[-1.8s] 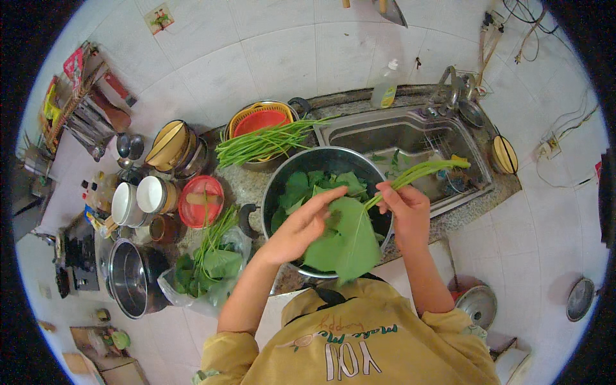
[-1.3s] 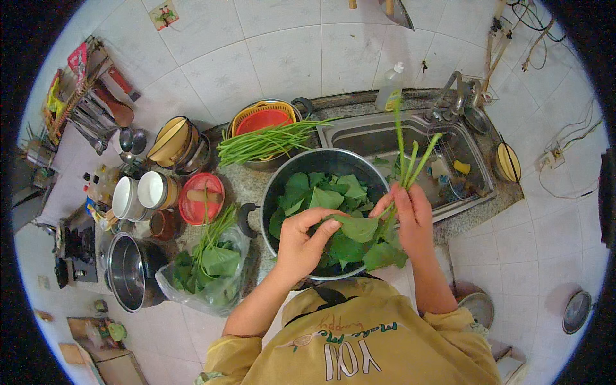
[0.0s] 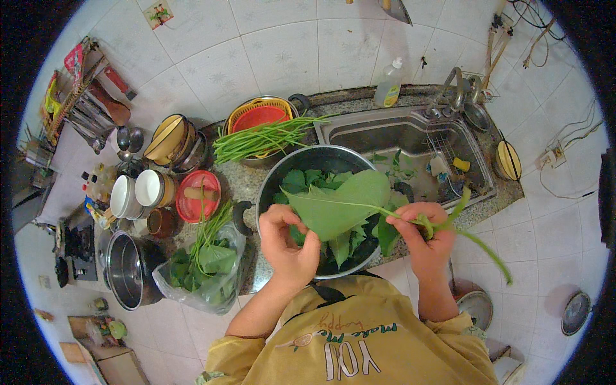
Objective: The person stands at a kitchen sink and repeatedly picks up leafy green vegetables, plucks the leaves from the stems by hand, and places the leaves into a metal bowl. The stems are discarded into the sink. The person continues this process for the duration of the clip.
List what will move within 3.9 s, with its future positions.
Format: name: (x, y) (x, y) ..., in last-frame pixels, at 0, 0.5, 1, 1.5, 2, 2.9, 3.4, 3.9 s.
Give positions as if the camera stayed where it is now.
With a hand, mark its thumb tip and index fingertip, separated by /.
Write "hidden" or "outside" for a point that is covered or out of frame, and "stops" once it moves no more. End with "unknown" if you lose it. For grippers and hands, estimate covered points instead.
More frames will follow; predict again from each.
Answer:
leafy green vegetable sprig: (397, 216) (377, 231) (374, 234) (372, 231) (378, 221) (391, 217) (374, 208) (384, 204)
left hand: (309, 225)/(301, 217) (338, 216)/(347, 203) (350, 223)/(346, 200) (352, 221)/(356, 212) (352, 224)/(354, 217) (354, 230)/(363, 230) (324, 209)/(341, 211) (306, 209)/(317, 220)
right hand: (394, 222)/(402, 216) (376, 250)/(382, 241) (378, 249)/(381, 244) (380, 246)/(383, 238) (377, 226)/(382, 221) (379, 217)/(385, 212) (379, 213)/(383, 207) (393, 208)/(398, 204)

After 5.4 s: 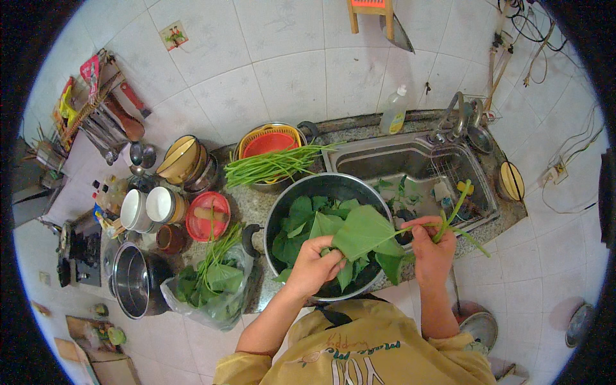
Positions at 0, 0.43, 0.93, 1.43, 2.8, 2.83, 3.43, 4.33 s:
leafy green vegetable sprig: (402, 232) (400, 223) (397, 227) (405, 223) (387, 229) (388, 229) (441, 229) (463, 211)
left hand: (344, 252)/(350, 245) (309, 229)/(319, 224) (338, 231)/(333, 226) (304, 216)/(313, 208) (308, 217)/(318, 214) (314, 222)/(321, 218) (330, 197)/(338, 198) (431, 187)/(435, 178)
right hand: (414, 229)/(413, 225) (412, 218)/(410, 217) (400, 228)/(401, 225) (410, 225)/(416, 220) (392, 235)/(399, 230) (393, 235)/(401, 230) (444, 234)/(448, 233) (459, 217)/(464, 215)

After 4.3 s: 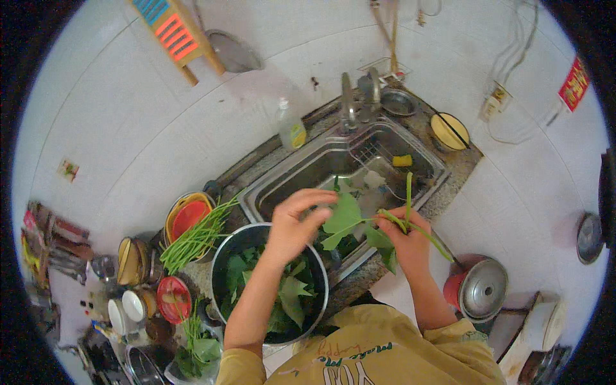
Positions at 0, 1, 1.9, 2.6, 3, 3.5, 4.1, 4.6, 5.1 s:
leafy green vegetable sprig: (381, 218) (350, 213) (351, 215) (355, 208) (363, 223) (354, 225) (290, 260) (270, 291) (308, 292)
small dark green leaf: hidden hidden hidden (310, 243) (310, 259) (265, 277) hidden hidden hidden
bare green stem: hidden hidden hidden hidden hidden hidden (247, 259) (246, 292) (191, 232)
left hand: (328, 212)/(331, 199) (333, 238)/(340, 232) (321, 236)/(323, 235) (295, 240)/(300, 229) (297, 252)/(300, 245) (252, 274)/(252, 269) (262, 308)/(259, 303) (225, 301)/(224, 294) (179, 243)/(178, 238)
right hand: (380, 224)/(386, 219) (348, 207)/(345, 212) (342, 217)/(341, 218) (346, 211)/(344, 213) (353, 206)/(349, 213) (347, 211)/(344, 218) (292, 270)/(285, 269) (273, 302)/(280, 294) (300, 305)/(305, 296)

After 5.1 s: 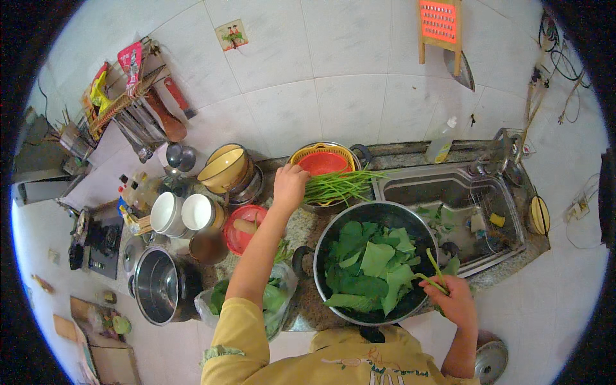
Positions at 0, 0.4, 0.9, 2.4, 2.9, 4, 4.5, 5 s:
leafy green vegetable sprig: (435, 281) (431, 278) (415, 268) (434, 260) (439, 266) (448, 285) (498, 275) (475, 259)
left hand: (306, 180)/(308, 176) (308, 182)/(309, 172) (389, 255)/(397, 248) (406, 276)/(406, 276) (419, 308)/(431, 290) (399, 281)/(411, 273) (448, 198)/(445, 191) (454, 228)/(458, 227)
right hand: (425, 290)/(426, 285) (423, 286)/(424, 272) (411, 272)/(403, 283) (454, 245)/(449, 240) (449, 254)/(449, 246) (462, 297)/(457, 294) (511, 279)/(505, 285) (483, 255)/(481, 244)

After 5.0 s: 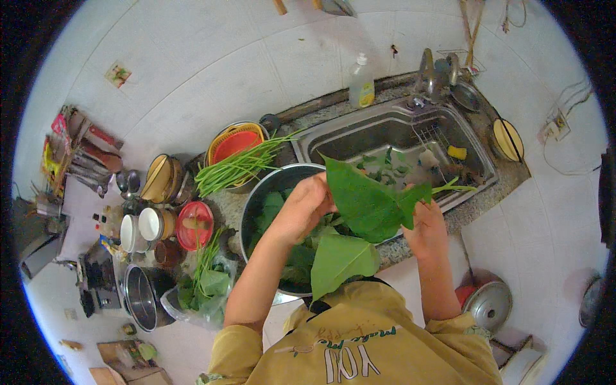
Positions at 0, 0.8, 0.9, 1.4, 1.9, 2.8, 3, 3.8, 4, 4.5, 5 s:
leafy green vegetable sprig: (395, 210) (337, 212) (336, 213) (322, 217) (319, 220) (320, 218) (328, 217) (339, 235) (341, 235) (339, 232) (341, 228)
left hand: (331, 182)/(354, 176) (276, 221)/(291, 210) (274, 223)/(285, 209) (297, 240)/(291, 221) (289, 244)/(287, 232) (268, 229)/(277, 226) (269, 226)/(271, 221) (274, 243)/(280, 229) (271, 238)/(277, 232) (255, 231)/(277, 228) (257, 225)/(283, 221)
right hand: (413, 201)/(410, 188) (352, 205)/(338, 196) (351, 202)/(337, 196) (322, 212)/(319, 206) (318, 221)/(315, 214) (326, 212)/(318, 211) (326, 217)/(320, 213) (333, 222)/(333, 225) (334, 224)/(334, 226) (332, 220)/(328, 226) (334, 213)/(328, 222)

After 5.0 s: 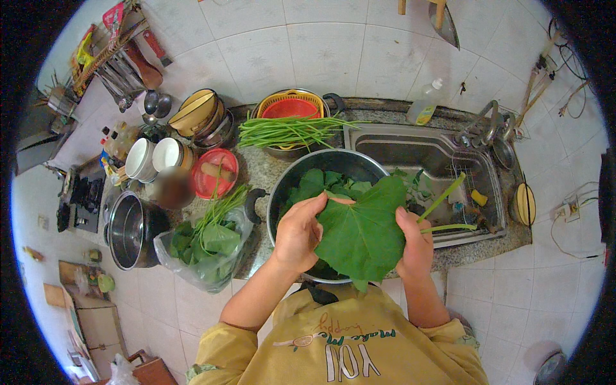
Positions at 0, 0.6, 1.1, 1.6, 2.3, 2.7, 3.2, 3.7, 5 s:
leafy green vegetable sprig: (404, 225) (406, 228) (409, 226) (417, 223) (413, 219) (446, 220) (466, 233) (430, 206) (451, 215)
large dark green leaf: (364, 231) (369, 238) (378, 243) (386, 235) (375, 220) (327, 212) (329, 202) stops
bare green stem: hidden hidden hidden hidden hidden hidden (493, 211) (451, 179) (305, 126)
left hand: (322, 195)/(347, 200) (344, 214)/(350, 208) (353, 238)/(352, 234) (344, 226)/(347, 226) (349, 202)/(351, 198) (312, 190)/(310, 184) (405, 160)/(401, 147) (408, 225)/(413, 210) (297, 120)/(300, 124)
right hand: (401, 209)/(390, 216) (400, 209)/(386, 218) (399, 207)/(386, 215) (410, 206)/(401, 210) (402, 203)/(390, 204) (444, 222)/(444, 206) (461, 235)/(462, 226) (430, 208)/(428, 202) (464, 212)/(457, 205)

